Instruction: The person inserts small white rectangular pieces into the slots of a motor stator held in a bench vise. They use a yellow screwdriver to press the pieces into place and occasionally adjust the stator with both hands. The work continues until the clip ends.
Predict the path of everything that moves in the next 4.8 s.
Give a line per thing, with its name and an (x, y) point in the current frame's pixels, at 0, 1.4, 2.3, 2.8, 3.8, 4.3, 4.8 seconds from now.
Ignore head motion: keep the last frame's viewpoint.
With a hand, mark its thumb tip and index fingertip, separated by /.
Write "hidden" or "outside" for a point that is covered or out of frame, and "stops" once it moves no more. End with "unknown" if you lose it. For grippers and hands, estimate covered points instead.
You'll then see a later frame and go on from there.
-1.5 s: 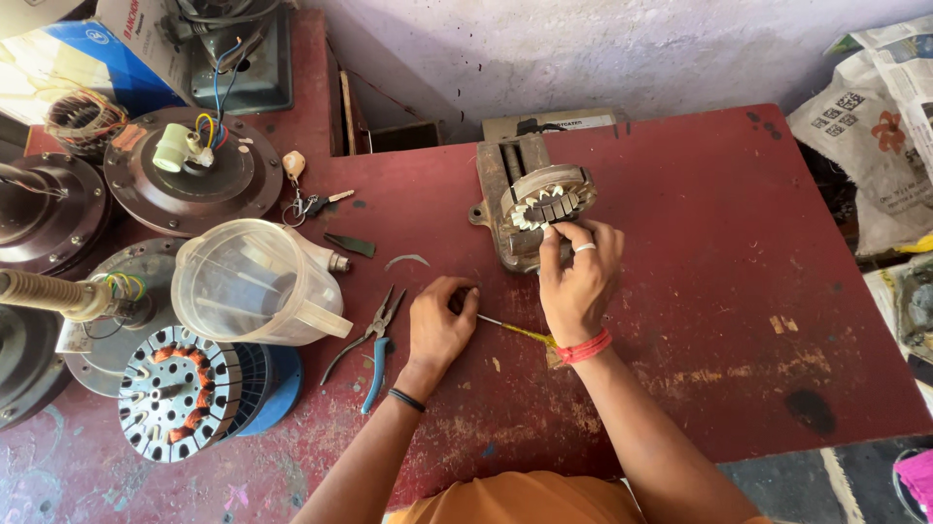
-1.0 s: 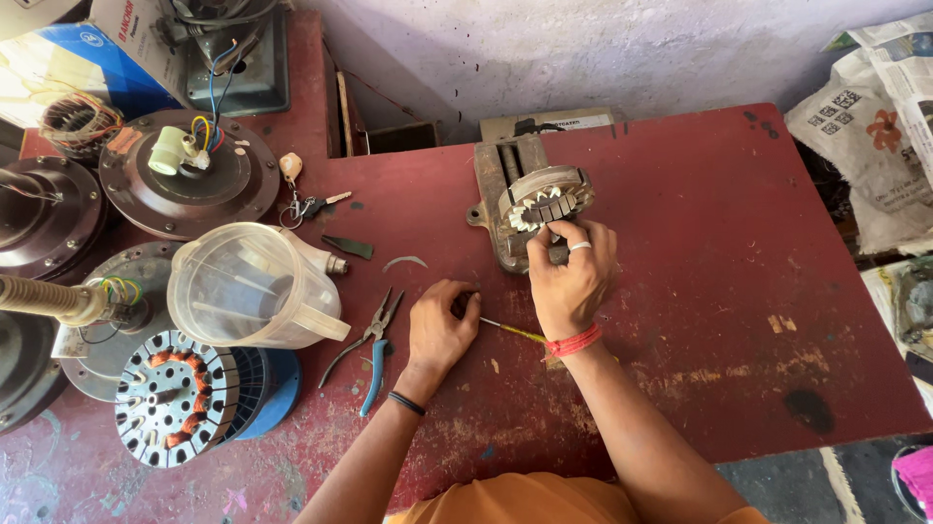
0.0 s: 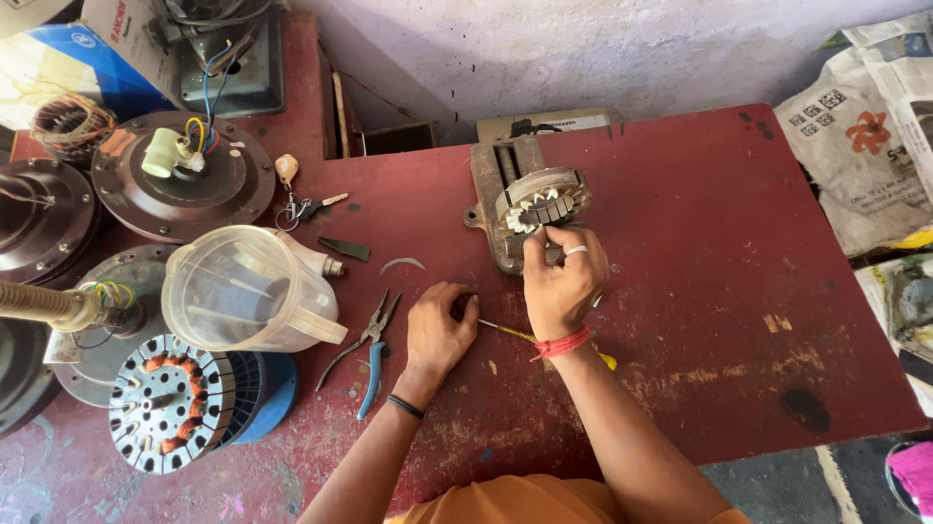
small white insulation piece: (541, 229) (536, 227) (520, 263) (543, 243) (537, 229) (544, 228) (545, 228)
left hand: (475, 299)/(470, 292) (476, 301)/(470, 296) (511, 265)/(514, 247) (521, 264)/(527, 255) (526, 233)/(508, 202) (483, 258)/(467, 232) (485, 261)/(473, 238)
right hand: (540, 231)/(548, 234) (536, 233)/(541, 225) (533, 265)/(539, 233) (544, 251)/(545, 234) (538, 233)/(578, 214) (542, 231)/(571, 226) (542, 226)/(564, 226)

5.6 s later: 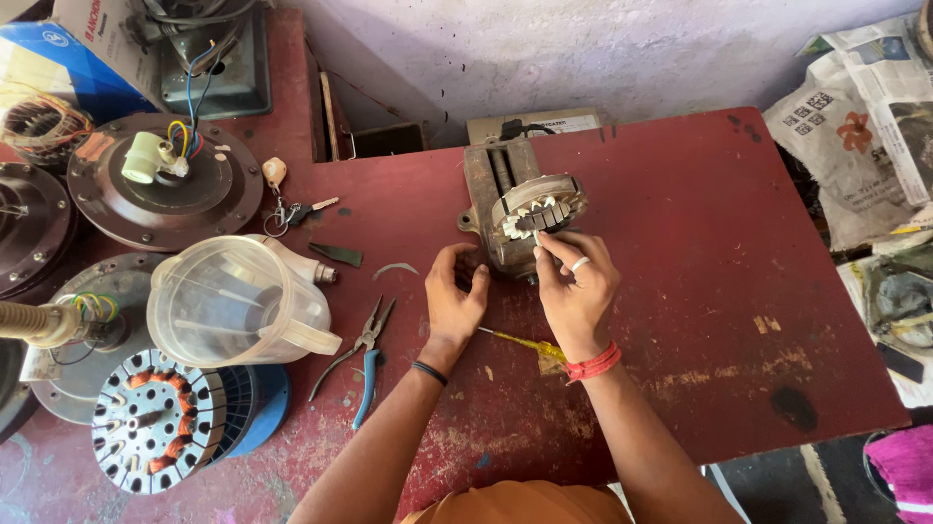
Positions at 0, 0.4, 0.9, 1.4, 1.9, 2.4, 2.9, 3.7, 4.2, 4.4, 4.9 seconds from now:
left hand: (481, 266)/(473, 249) (483, 267)/(474, 251) (483, 268)/(474, 251) (484, 270)/(476, 253) (521, 249)/(491, 205) (525, 235)/(493, 199) (525, 236)/(494, 202) (497, 237)/(513, 202) (504, 239)/(511, 221) (516, 239)/(514, 216) (526, 228)/(508, 191)
right hand: (539, 248)/(541, 231) (541, 244)/(593, 226) (538, 237)/(578, 197) (535, 234)/(580, 191) (542, 238)/(562, 196) (541, 234)/(563, 191) (541, 234)/(564, 190) (535, 247)/(547, 240) (537, 240)/(541, 239) (537, 242)/(538, 235) (536, 241)/(572, 191)

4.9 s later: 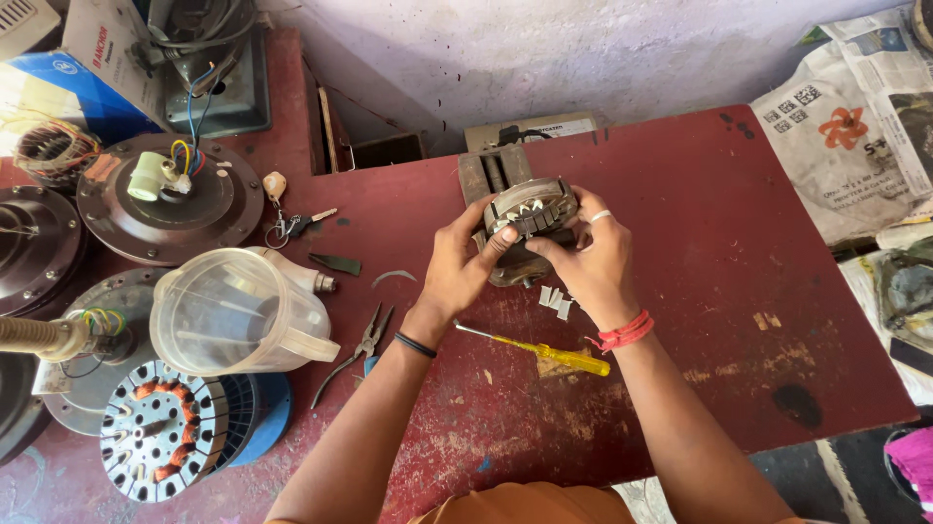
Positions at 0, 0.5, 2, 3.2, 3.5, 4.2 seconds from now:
yellow screwdriver: (534, 348) (534, 348) (534, 348) (540, 333) (612, 267) (627, 258)
left hand: (518, 230)/(501, 194) (515, 223)/(499, 202) (506, 205)/(516, 184) (505, 199)/(520, 188) stops
right hand: (530, 242)/(564, 192) (529, 235)/(564, 194) (529, 293)/(532, 293) (594, 326)/(583, 320) (670, 254)/(660, 248) (687, 236)/(684, 237)

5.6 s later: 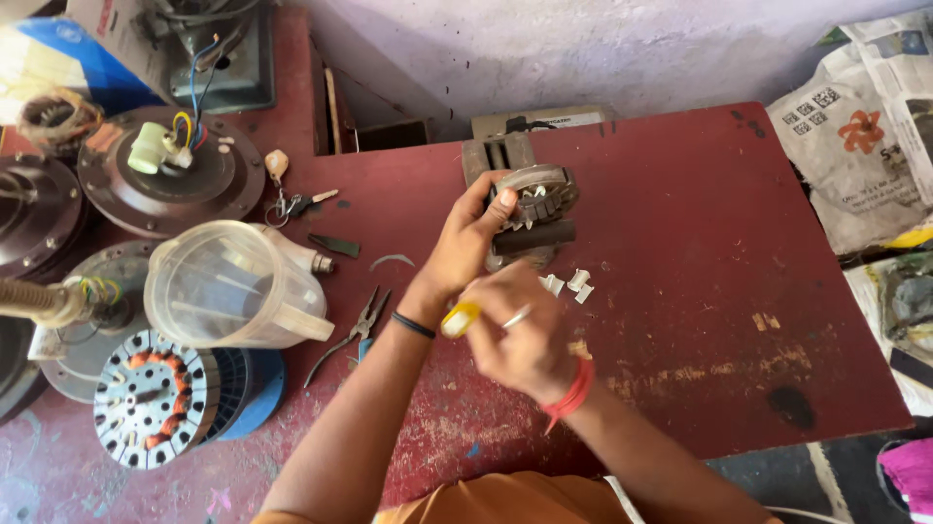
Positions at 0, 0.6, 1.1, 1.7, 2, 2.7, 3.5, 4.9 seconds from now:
slotted metal motor stator ring: (534, 196) (534, 196) (522, 193) (523, 196) (525, 197) (533, 195) (531, 197) (516, 187)
yellow screwdriver: (469, 310) (479, 371) stops
left hand: (512, 189)/(527, 182) (498, 181)/(514, 186) (499, 182)/(515, 189) (513, 189)/(519, 177) (535, 187)/(532, 167) (547, 183)/(540, 165) (538, 174)/(541, 162) (482, 144)/(486, 161)
right hand: (470, 305)/(473, 302) (458, 351)/(465, 352) (518, 269)/(517, 279) (514, 271)/(518, 280) (519, 278)/(522, 286) (517, 270)/(521, 278) (512, 280)/(527, 282) (529, 229)/(553, 168)

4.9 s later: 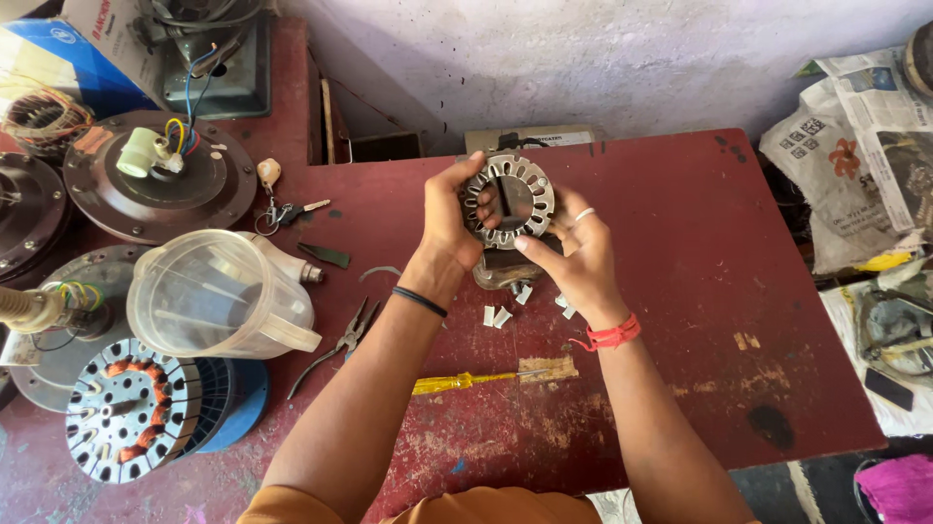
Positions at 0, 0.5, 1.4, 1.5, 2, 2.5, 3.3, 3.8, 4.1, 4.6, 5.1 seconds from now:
slotted metal motor stator ring: (509, 201) (474, 238) (445, 255) (444, 257) (458, 254) (524, 206) stops
left hand: (477, 158)/(480, 175) (436, 140)/(472, 179) (469, 150)/(472, 196) (469, 149)/(474, 196) (471, 153)/(487, 188) (484, 154)/(515, 170) (489, 231)/(488, 190) (485, 240)/(482, 195) (486, 237)/(480, 192) (504, 246)/(483, 202) (522, 214)/(518, 186)
right hand: (521, 242)/(545, 183) (503, 272)/(516, 238) (472, 308)/(491, 262) (485, 301)/(493, 269) (500, 292)/(505, 261) (554, 226)/(556, 199) (555, 212)/(554, 187) (553, 216)/(556, 189) stops

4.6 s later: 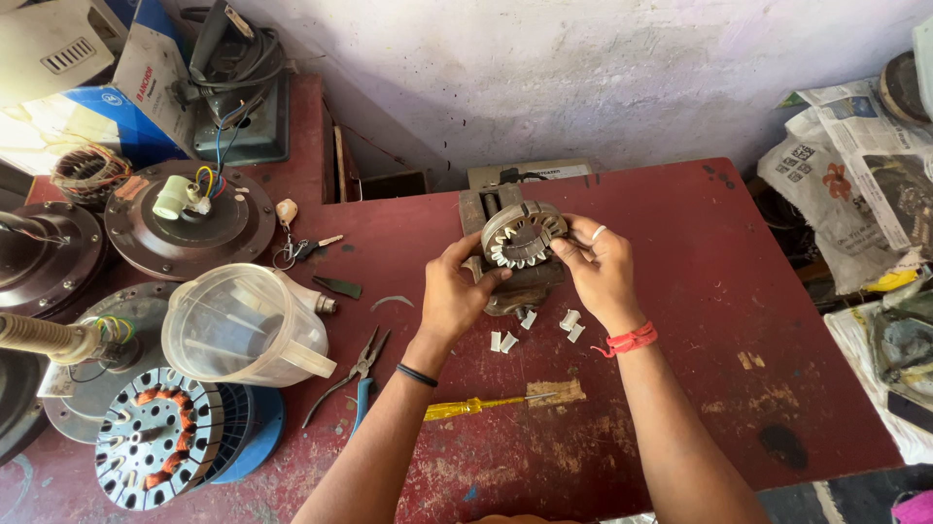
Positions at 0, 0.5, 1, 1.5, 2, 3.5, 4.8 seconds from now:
left hand: (509, 273)/(488, 232) (524, 242)/(519, 216) (507, 201)/(511, 198) (517, 206)/(521, 202) (519, 212)/(522, 203) (514, 212)/(522, 202) (522, 208)/(524, 203)
right hand: (554, 241)/(553, 219) (551, 247)/(554, 222) (565, 245)/(575, 223) (528, 319)/(529, 317) (516, 314)/(522, 319) (475, 361)/(483, 338) (516, 312)/(514, 329)

